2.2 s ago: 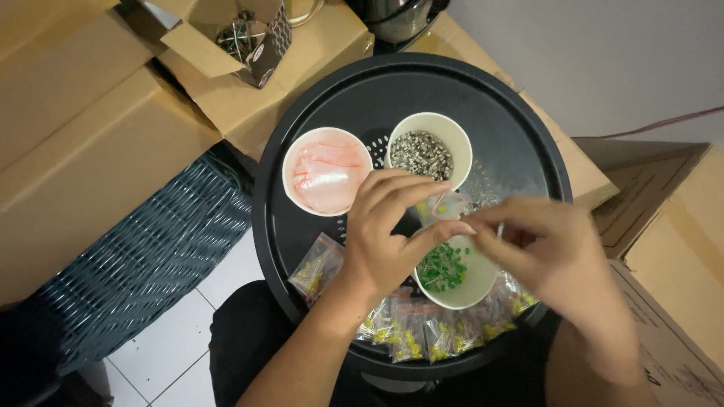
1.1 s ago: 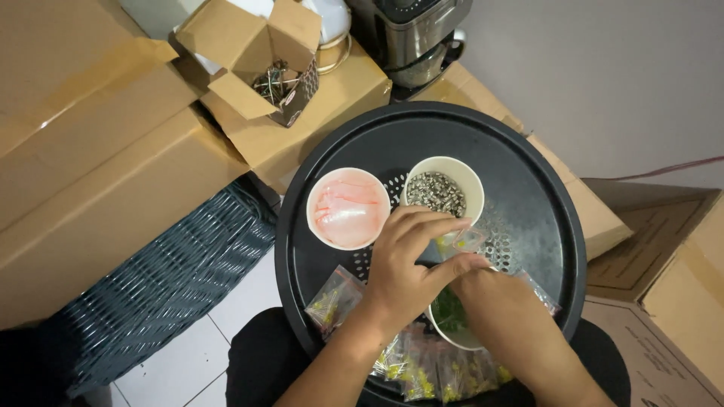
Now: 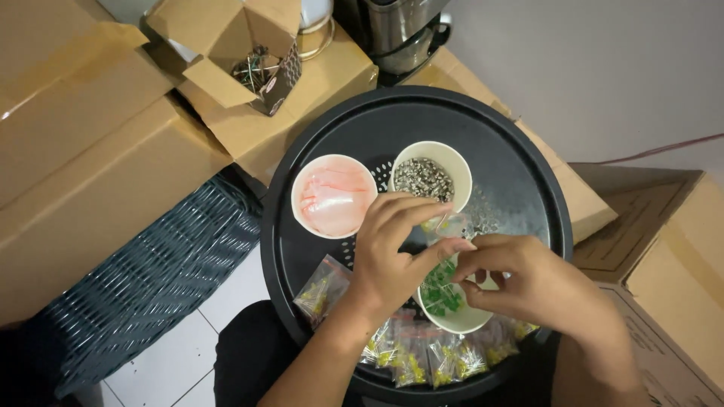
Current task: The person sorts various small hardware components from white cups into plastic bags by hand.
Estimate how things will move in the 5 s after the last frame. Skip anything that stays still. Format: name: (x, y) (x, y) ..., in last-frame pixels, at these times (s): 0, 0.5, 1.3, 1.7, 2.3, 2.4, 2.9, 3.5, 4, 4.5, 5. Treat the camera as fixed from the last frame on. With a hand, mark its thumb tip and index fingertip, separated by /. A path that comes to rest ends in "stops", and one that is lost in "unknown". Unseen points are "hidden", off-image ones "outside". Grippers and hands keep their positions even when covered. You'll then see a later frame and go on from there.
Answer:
left hand: (464, 242)/(451, 208) (458, 245)/(449, 210) (473, 255)/(454, 216) (472, 253)/(455, 217) (474, 252)/(456, 215) (472, 249)/(457, 212) (469, 252)/(454, 211) (471, 249)/(456, 210) (472, 250)/(454, 211) (466, 247)/(451, 209) (466, 247)/(452, 208)
right hand: (464, 289)/(455, 290) (476, 305)/(476, 286) (498, 229)/(493, 217) (478, 232)/(476, 217) (473, 287)/(464, 299) (477, 284)/(481, 303) (465, 274)/(494, 284) (492, 276)/(486, 269) (477, 289)/(480, 273) (479, 286)/(470, 291) (485, 257)/(492, 269)

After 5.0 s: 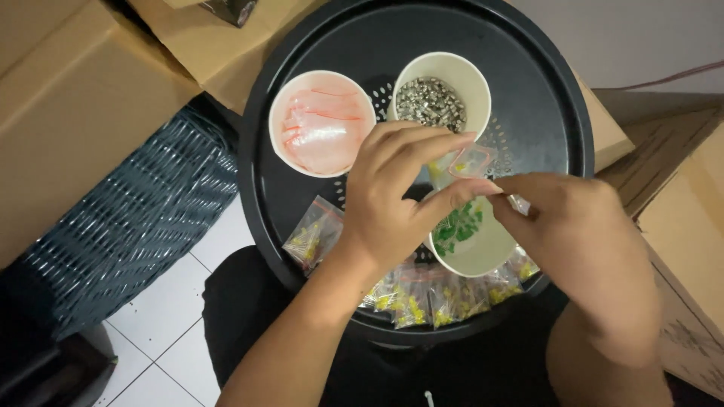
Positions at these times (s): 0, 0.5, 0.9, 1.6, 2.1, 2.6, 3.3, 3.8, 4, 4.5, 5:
small zip bag with yellow LEDs: (463, 163) (465, 169) (464, 172) (461, 167) (457, 171) (473, 175) (475, 158) (471, 160) (477, 156) (478, 161) (493, 177)
green LED with wire leads: hidden hidden hidden (465, 221) (514, 161) (491, 158) hidden hidden hidden hidden hidden
left hand: (487, 187)/(470, 138) (493, 190)/(475, 143) (485, 191)/(474, 146) (489, 192)/(471, 145) (487, 196)/(466, 145) (499, 198)/(480, 155) (484, 173)/(465, 128) (501, 176)/(487, 143) (506, 183)/(490, 145) (483, 158)/(480, 153) (520, 204)/(498, 136)
right hand: (500, 197)/(506, 211) (510, 214)/(501, 237) (503, 217)/(495, 242) (484, 231)/(488, 243) (521, 172)/(532, 150) (506, 172)/(503, 156) (504, 156)/(490, 124) (485, 161)/(491, 132) (479, 163)/(489, 120) (471, 155)/(473, 148) (509, 166)/(510, 147)

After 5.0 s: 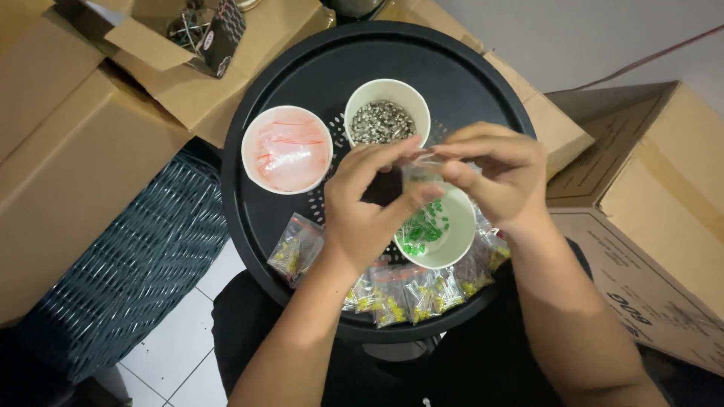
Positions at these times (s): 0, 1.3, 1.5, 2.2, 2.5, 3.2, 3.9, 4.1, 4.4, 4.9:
small zip bag with yellow LEDs: (422, 172) (549, 222) (554, 224) (513, 218) (506, 212) (505, 209) hidden hidden hidden hidden
small clear zip bag with red seal: hidden hidden hidden hidden hidden hidden hidden hidden (274, 128) (367, 136)
left hand: (440, 190)/(415, 138) (542, 232)/(529, 213) (540, 229)/(535, 218) (496, 203)/(513, 216) (499, 208)/(507, 222) (450, 193)/(455, 192) (285, 143)/(289, 118) (264, 142)/(281, 132) (267, 141)/(283, 145) (340, 138)/(339, 148)
right hand: (439, 163)/(440, 147) (556, 213)/(555, 208) (557, 214)/(554, 210) (520, 209)/(508, 210) (511, 208)/(503, 192) (492, 169)/(490, 160) (332, 163)/(329, 149) (318, 164)/(313, 146) (330, 164)/(320, 150) (391, 134)/(380, 124)

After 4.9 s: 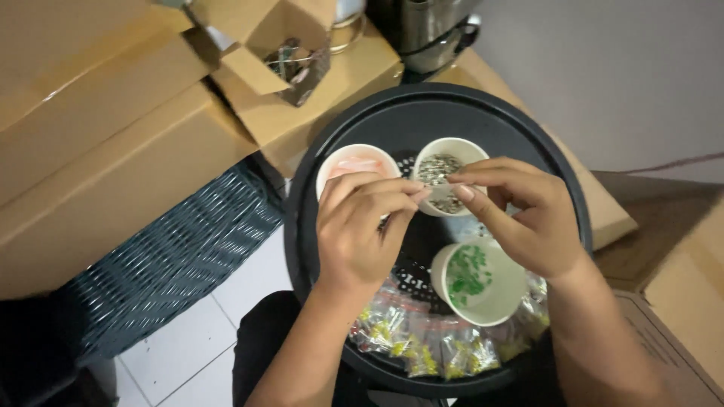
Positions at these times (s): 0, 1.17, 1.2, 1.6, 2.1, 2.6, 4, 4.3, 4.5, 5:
small clear zip bag with red seal: (440, 192) (491, 226) (490, 226) (486, 229) (480, 225) (480, 221) (478, 217) (475, 227) (475, 223) (475, 235)
left hand: (420, 191)/(418, 200) (507, 257)/(493, 206) (507, 261)/(491, 204) (498, 264)/(484, 210) (497, 246)/(479, 215) (486, 225)/(486, 207) (473, 221)/(476, 214) (462, 213)/(467, 213) (475, 222)/(478, 204) (475, 223)/(478, 226)
right hand: (459, 193)/(449, 182) (497, 214)/(499, 199) (496, 215)/(500, 201) (489, 230)/(492, 205) (481, 234)/(487, 207) (482, 224)/(484, 206) (480, 223)/(484, 207) (486, 225)/(488, 219) (488, 224)/(488, 217) (480, 228)/(479, 225)

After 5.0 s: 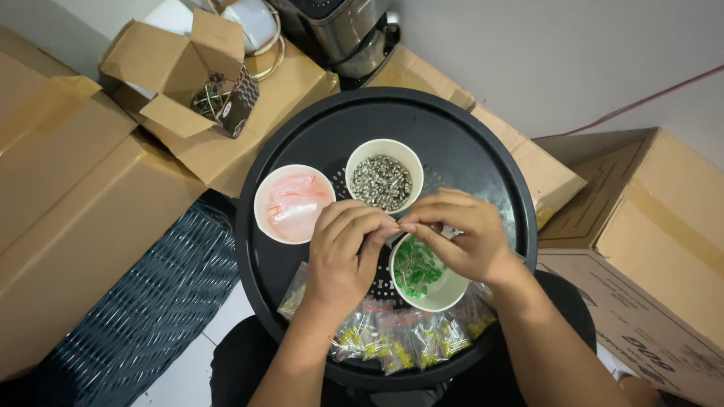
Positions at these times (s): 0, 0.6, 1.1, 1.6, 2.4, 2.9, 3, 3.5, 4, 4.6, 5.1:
small clear zip bag with red seal: (396, 233) (393, 224) (402, 229) (398, 230) (385, 232) (383, 235) (384, 234) (384, 241) (385, 242) (389, 244) (391, 240)
green LED with wire leads: hidden hidden hidden hidden hidden hidden hidden (430, 216) (410, 230) (405, 235) hidden
left hand: (393, 222)/(396, 224) (411, 236)/(394, 202) (411, 243)/(396, 202) (412, 247)/(393, 214) (403, 239)/(386, 218) (401, 238)/(390, 221) (399, 240)/(388, 220) (403, 244)/(392, 223) (411, 254)/(397, 226) (419, 257)/(399, 226) (415, 248)/(403, 220)
right hand: (403, 224)/(398, 222) (405, 225)/(405, 216) (416, 226)/(419, 216) (409, 230)/(413, 218) (410, 285)/(413, 272) (409, 285)/(410, 278) (408, 285)/(404, 280) (442, 217)/(444, 211) (425, 229)/(426, 224) (417, 233)/(417, 224) (417, 230)/(418, 222)

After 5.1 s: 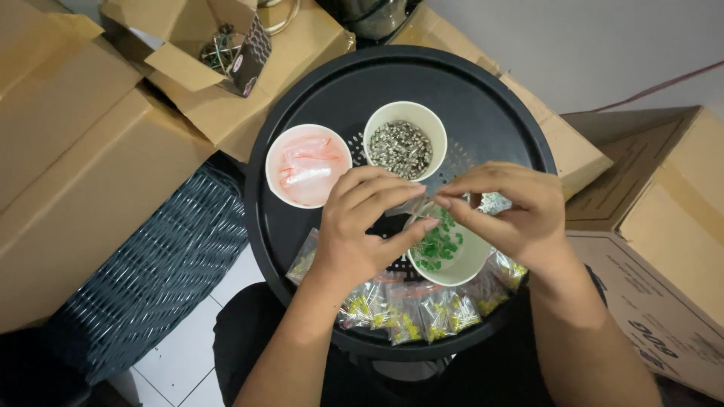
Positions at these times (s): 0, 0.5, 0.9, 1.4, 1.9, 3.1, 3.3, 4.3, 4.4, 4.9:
small clear zip bag with red seal: (412, 208) (400, 201) (394, 195) (394, 194) (393, 198) (400, 202) (400, 203) (386, 198) (385, 197) (367, 197)
green LED with wire leads: hidden hidden hidden hidden (428, 203) (414, 188) (414, 190) hidden hidden hidden
left hand: (437, 219)/(426, 188) (421, 208)/(406, 183) (417, 204)/(399, 170) (411, 202)/(396, 173) (413, 209)/(395, 175) (420, 218)/(407, 184) (421, 218)/(408, 184) (408, 202)/(387, 171) (404, 202)/(386, 169) (370, 196)/(374, 160)
right hand: (440, 199)/(443, 190) (449, 185)/(445, 179) (419, 248)/(415, 241) (411, 254)/(414, 244) (441, 214)/(431, 203) (427, 196)/(426, 183) (427, 199)/(422, 185) (418, 238)/(419, 230) (419, 243)/(418, 235) (412, 258)/(418, 251)

